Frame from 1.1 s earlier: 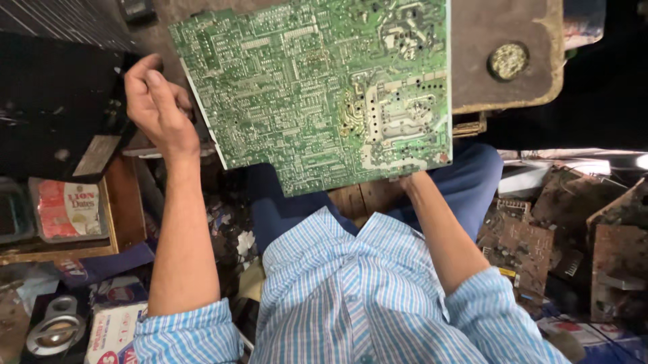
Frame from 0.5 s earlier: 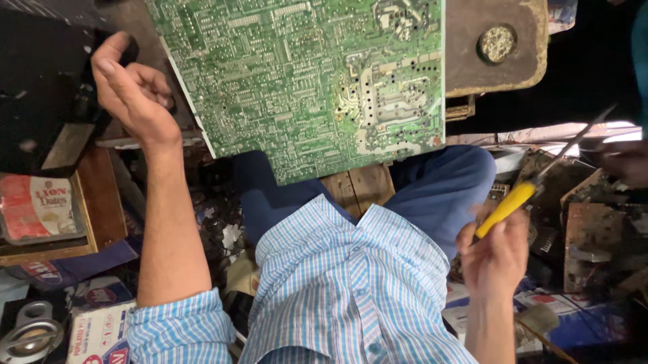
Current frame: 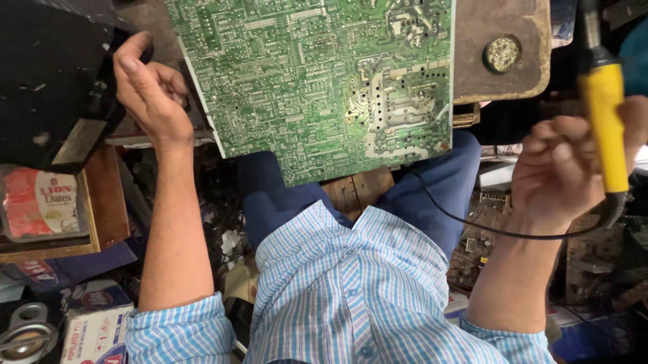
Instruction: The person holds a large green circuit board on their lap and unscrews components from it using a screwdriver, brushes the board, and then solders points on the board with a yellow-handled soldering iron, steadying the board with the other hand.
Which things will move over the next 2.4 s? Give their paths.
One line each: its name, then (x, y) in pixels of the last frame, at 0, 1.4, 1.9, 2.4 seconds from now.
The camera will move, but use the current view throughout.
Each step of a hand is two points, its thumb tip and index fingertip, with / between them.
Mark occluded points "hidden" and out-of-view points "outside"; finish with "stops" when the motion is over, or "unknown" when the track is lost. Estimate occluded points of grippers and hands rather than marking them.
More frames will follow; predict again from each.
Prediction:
yellow-handled soldering iron: (600, 81) (472, 127) (464, 132) (442, 132)
left hand: (126, 63)/(153, 45) (378, 71)/(371, 29) (368, 81)/(361, 42) (369, 80)/(363, 42)
right hand: (574, 146)/(613, 110) (485, 161)/(493, 140) (473, 164)/(479, 143) (458, 154)/(463, 140)

